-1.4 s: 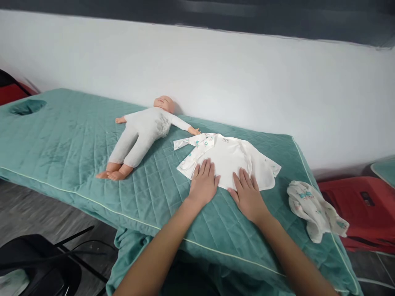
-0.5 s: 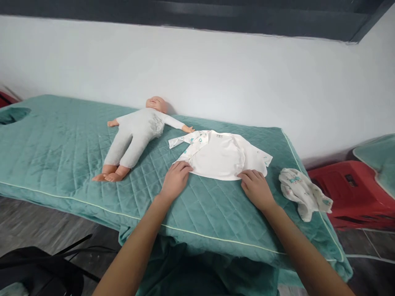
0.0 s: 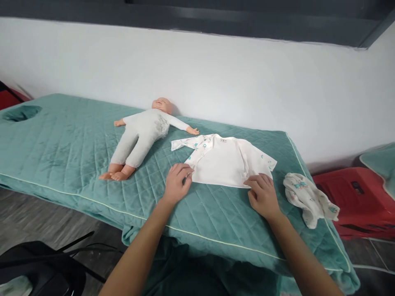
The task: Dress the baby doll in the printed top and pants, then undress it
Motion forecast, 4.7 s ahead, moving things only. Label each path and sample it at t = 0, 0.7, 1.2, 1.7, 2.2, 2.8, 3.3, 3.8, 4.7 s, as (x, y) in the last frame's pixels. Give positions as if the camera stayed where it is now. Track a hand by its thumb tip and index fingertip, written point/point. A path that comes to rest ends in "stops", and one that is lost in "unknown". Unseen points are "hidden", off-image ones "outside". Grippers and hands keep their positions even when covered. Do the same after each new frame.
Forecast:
left hand: (190, 174)/(194, 172) (180, 145)/(178, 137) (173, 147)/(173, 142) (173, 147)/(174, 143) (173, 146)/(175, 144) (192, 173)/(193, 164) (207, 178)/(208, 177) (179, 163)/(178, 161) (202, 174)/(210, 169)
right hand: (251, 189)/(243, 186) (214, 154)/(219, 145) (252, 144)/(255, 138) (272, 153)/(275, 153) (253, 152)/(254, 146) (209, 152)/(213, 147) (218, 146)/(217, 142) (211, 142)/(210, 134) (253, 146)/(255, 149)

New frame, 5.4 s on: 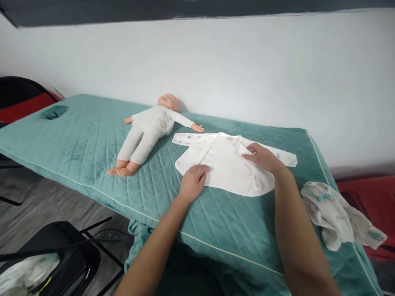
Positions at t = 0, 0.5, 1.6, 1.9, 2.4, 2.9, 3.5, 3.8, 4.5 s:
left hand: (203, 173)/(211, 170) (203, 173)/(211, 171) (203, 173)/(212, 171) (204, 173)/(212, 171) (203, 173)/(212, 171) (204, 173)/(212, 172) (203, 173)/(211, 171) (215, 175)/(220, 167) (218, 146)/(215, 136)
right hand: (244, 156)/(246, 151) (265, 149)/(264, 151) (267, 160)/(271, 159) (253, 161)/(261, 164) (251, 165)/(256, 163) (254, 168)/(252, 166) (253, 167)/(253, 165) (230, 160)/(232, 156) (232, 153)/(241, 141)

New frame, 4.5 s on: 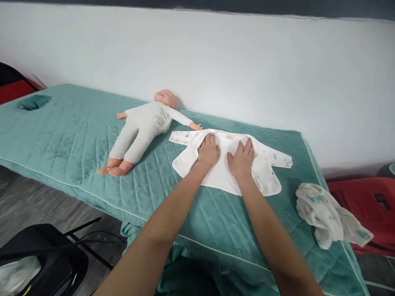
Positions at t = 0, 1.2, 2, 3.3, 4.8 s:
white printed baby top: (226, 163) (226, 163) (226, 163) (227, 165) (217, 166)
baby doll: (149, 122) (149, 122) (149, 122) (149, 122) (197, 126)
left hand: (216, 146)/(214, 136) (214, 146)/(210, 136) (216, 145)/(210, 140) (217, 187)/(219, 185) (175, 127)/(183, 130)
right hand: (230, 153)/(240, 142) (236, 154)/(249, 142) (236, 153)/(247, 143) (212, 155)/(213, 145) (205, 96)/(224, 84)

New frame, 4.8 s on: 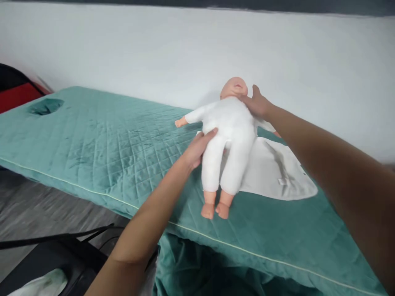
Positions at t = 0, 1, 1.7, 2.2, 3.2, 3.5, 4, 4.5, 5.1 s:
white printed baby top: (267, 169) (285, 171) (231, 165) (239, 164) (243, 163) (244, 162) (241, 160) (245, 166) (287, 169)
baby doll: (230, 127) (257, 151) (258, 154) (269, 157) (276, 160) (277, 158) (278, 157) (273, 156) (264, 155)
left hand: (218, 130)/(221, 132) (230, 148)/(230, 144) (225, 143)/(226, 142) (223, 142)/(221, 139) (224, 142)/(225, 144) (224, 143)/(224, 144) (223, 146)/(217, 146) (246, 140)/(246, 142) (260, 130)/(259, 129)
right hand: (237, 97)/(252, 84) (270, 115)/(273, 109) (229, 136)/(226, 130) (234, 139)/(236, 136) (245, 138)/(246, 134) (306, 142)/(301, 142) (302, 148)/(299, 147) (305, 147)/(293, 139) (291, 151)/(280, 138)

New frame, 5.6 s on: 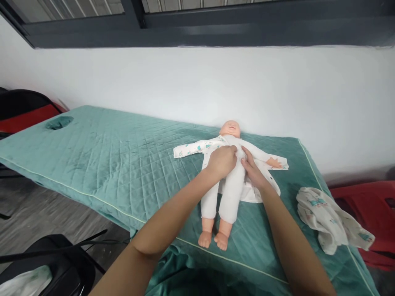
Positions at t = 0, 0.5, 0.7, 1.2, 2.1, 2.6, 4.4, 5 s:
white printed baby top: (244, 174) (224, 163) (223, 164) (224, 153) (244, 172) (244, 176) (230, 158) (227, 159)
left hand: (232, 155)/(235, 154) (221, 153)/(227, 149) (227, 143)/(230, 143) (267, 157)/(268, 152) (261, 149)/(266, 148) (261, 149)/(266, 150) (235, 145)/(233, 143) (228, 139)/(233, 132)
right hand: (242, 158)/(241, 147) (242, 158)/(242, 147) (242, 158)/(242, 147) (240, 159)/(239, 148) (255, 159)/(256, 161) (262, 162)/(266, 166) (236, 170)/(232, 144) (231, 181)/(218, 164)

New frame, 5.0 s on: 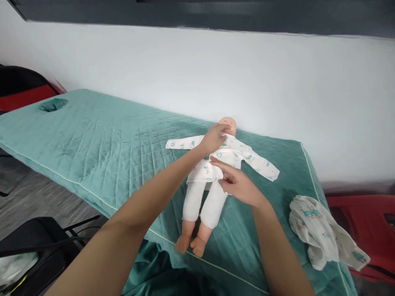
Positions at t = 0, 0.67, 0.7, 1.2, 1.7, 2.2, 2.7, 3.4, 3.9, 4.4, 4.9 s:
white printed baby top: (220, 158) (214, 159) (214, 159) (216, 159) (218, 164) (215, 160) (214, 161) (212, 166) (212, 168) (214, 167) (216, 163)
left hand: (224, 136)/(231, 130) (189, 184)/(195, 171) (189, 185)/(195, 170) (189, 182)/(194, 170) (184, 183)/(185, 180) (186, 182)/(184, 184) (186, 180)/(188, 174) (172, 156)/(177, 156) (173, 164)/(173, 174) (171, 171)/(172, 181) (188, 178)/(189, 167)
right hand: (221, 183)/(209, 163) (226, 173)/(232, 154) (227, 174)/(235, 155) (231, 193)/(232, 183) (243, 203)/(242, 197) (227, 188)/(224, 170) (226, 193)/(224, 183) (259, 189)/(251, 176) (257, 203)/(257, 206) (244, 219)/(245, 218) (226, 212)/(223, 202)

